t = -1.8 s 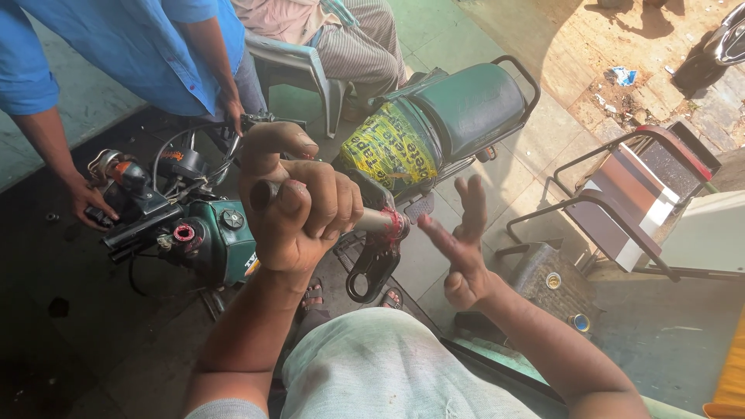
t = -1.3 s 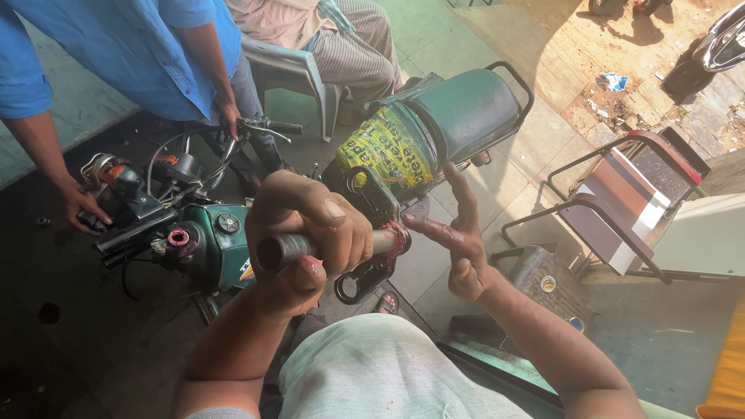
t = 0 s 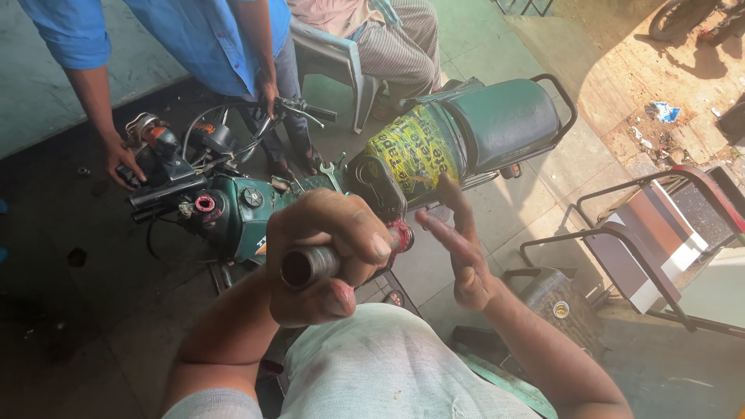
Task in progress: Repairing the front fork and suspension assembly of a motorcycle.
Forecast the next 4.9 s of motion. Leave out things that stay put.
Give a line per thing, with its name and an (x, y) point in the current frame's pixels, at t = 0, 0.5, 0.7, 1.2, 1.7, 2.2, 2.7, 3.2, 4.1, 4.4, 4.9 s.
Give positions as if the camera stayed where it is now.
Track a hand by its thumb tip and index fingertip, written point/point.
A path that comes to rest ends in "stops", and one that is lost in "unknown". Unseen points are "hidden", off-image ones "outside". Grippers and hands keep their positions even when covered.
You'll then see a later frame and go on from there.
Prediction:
greased steering stem with black yoke: (378, 239) (365, 236) (355, 256) (303, 299) outside outside (11, 411) (118, 284) (336, 324) (343, 272) (334, 303)
left hand: (350, 302)/(375, 246) (373, 235)/(369, 188) (366, 238)/(349, 197) (216, 351)/(190, 308) outside outside outside outside (69, 375)/(71, 367) (37, 409)/(39, 400) (69, 348)/(74, 333)
right hand: (473, 270)/(418, 216) (489, 263)/(456, 217) (444, 308)/(413, 260) (377, 349)/(337, 307) (283, 320)/(277, 278) (83, 416)/(64, 380) outside (24, 280)/(74, 237) (363, 320)/(360, 311) (368, 280)/(363, 274) (340, 345)/(338, 343)

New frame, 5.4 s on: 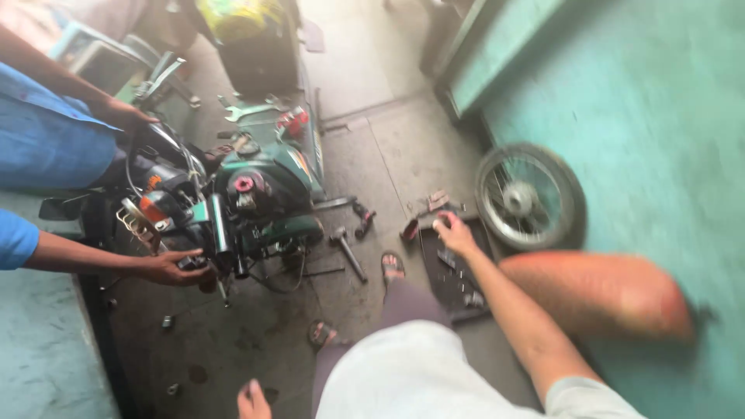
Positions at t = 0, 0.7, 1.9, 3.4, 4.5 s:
small red grease container: (294, 121) (294, 121) (294, 121) (349, 95) (444, 118)
left hand: (252, 368)/(246, 370) (299, 263)/(292, 264) (320, 88)/(307, 86) unknown
right hand: (435, 223)/(439, 215) (486, 226)/(499, 220) outside/(450, 3) (365, 76)/(363, 72) (398, 106)/(390, 87)

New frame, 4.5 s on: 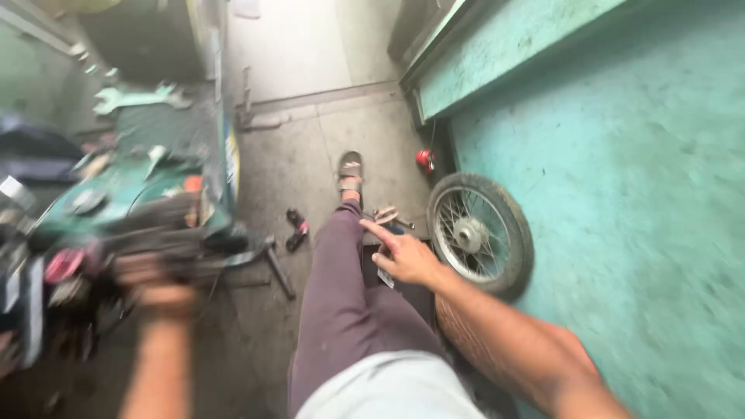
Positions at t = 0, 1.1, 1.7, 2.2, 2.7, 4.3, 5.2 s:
greased steering stem with black yoke: (298, 229) (298, 229) (298, 229) (298, 229) (298, 229) (298, 229) (273, 160)
dark dirty rag: (157, 239) outside outside outside (241, 414) hidden hidden
left hand: (227, 267)/(205, 236) outside outside outside outside/(162, 405) unknown
right hand: (376, 243)/(370, 206) outside outside outside (226, 414)/(221, 376) (245, 296)/(247, 287) (282, 187)/(290, 168)

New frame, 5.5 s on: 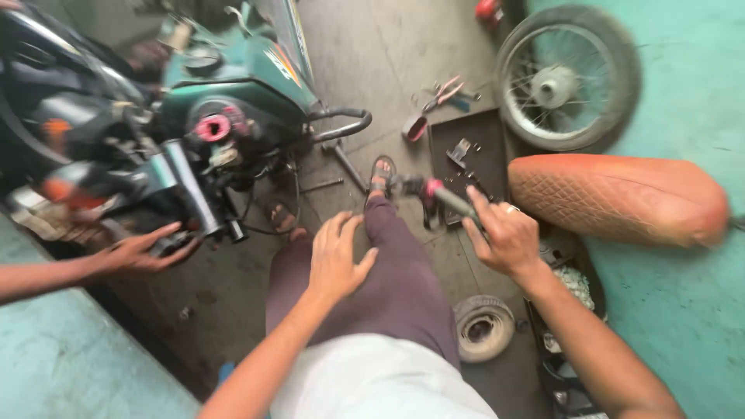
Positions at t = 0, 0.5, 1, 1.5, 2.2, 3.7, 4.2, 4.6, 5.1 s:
greased steering stem with black yoke: (440, 196) (465, 412) outside outside (453, 347) (412, 102) (412, 87) (403, 101) (410, 100)
fork tube and headlight assembly: (134, 198) (134, 198) (134, 198) (134, 198) (134, 198) (134, 198) (134, 198) (134, 198) (324, 143)
left hand: (373, 246)/(359, 216) (438, 285)/(420, 242) (417, 331)/(382, 301) (378, 352)/(356, 312) (337, 348)/(337, 302) (385, 198)/(376, 192) (391, 194)/(381, 189) (395, 198)/(386, 191) (396, 201)/(387, 201)
right hand: (465, 216)/(470, 183) (506, 342)/(514, 315) (519, 297)/(478, 265) (417, 327)/(347, 292) (529, 274)/(460, 232) (422, 113)/(397, 114) (414, 104)/(387, 106) (409, 122)/(382, 129) (421, 125)/(397, 122)

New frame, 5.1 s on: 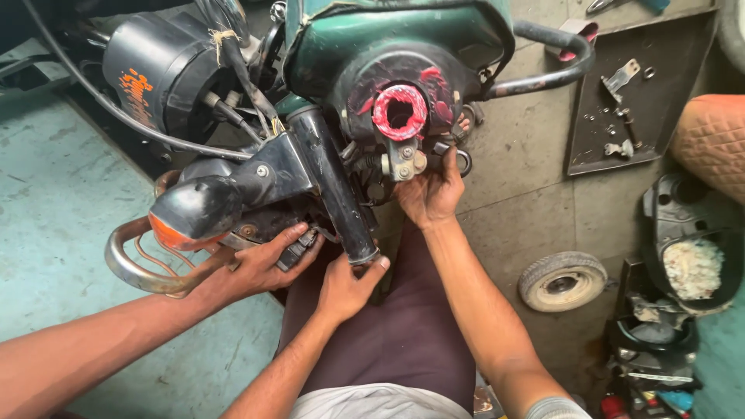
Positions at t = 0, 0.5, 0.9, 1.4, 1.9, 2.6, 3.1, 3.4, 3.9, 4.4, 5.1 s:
greased steering stem with black yoke: (431, 154) (428, 162) (433, 162) (431, 165) (429, 163) (426, 154) (419, 152) (429, 141) (413, 163) (381, 159) (387, 166)
fork tube and headlight assembly: (274, 175) (277, 176) (274, 154) (279, 145) (279, 146) (271, 146) (254, 140) (245, 124) stops
left hand: (384, 262)/(374, 248) (378, 219)/(375, 233) (376, 228)/(374, 238) (366, 231)/(377, 239) (365, 230)/(376, 238) (368, 223)/(373, 236) (365, 222)/(366, 231) (387, 229)/(382, 207) (359, 190)/(382, 175) (323, 175)/(361, 170) (335, 179)/(366, 157)
right hand: (455, 147)/(418, 132) (455, 149)/(415, 133) (460, 154)/(423, 142) (463, 155)/(427, 141) (463, 154)/(424, 136) (464, 151)/(419, 139) (466, 142)/(421, 122) (472, 142)/(431, 129) (462, 173)/(422, 154) (422, 163)/(407, 170) (441, 186)/(423, 179)

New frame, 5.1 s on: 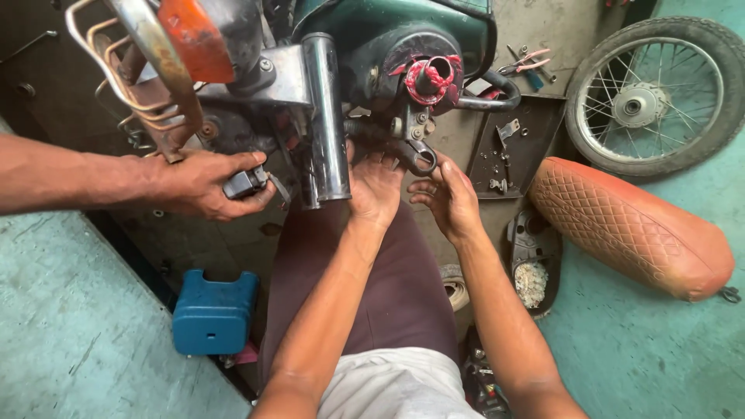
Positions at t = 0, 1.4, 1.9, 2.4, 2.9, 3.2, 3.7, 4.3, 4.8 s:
greased steering stem with black yoke: (398, 140) (418, 195) (370, 162) (377, 158) (398, 124) (408, 128) (415, 122) (422, 128) (424, 124)
silver bearing cap ring: hidden hidden hidden hidden (438, 29) (424, 19) (432, 61) (428, 128) hidden
left hand: (345, 146)/(376, 129) (370, 199)/(397, 182) (320, 164)/(339, 156) (322, 153)/(342, 158) (348, 128)/(374, 137) (362, 123)/(382, 126) (368, 122)/(390, 123) (367, 125)/(391, 119) (372, 122)/(398, 140)
right hand: (448, 163)/(427, 157) (635, 175)/(627, 169) unknown

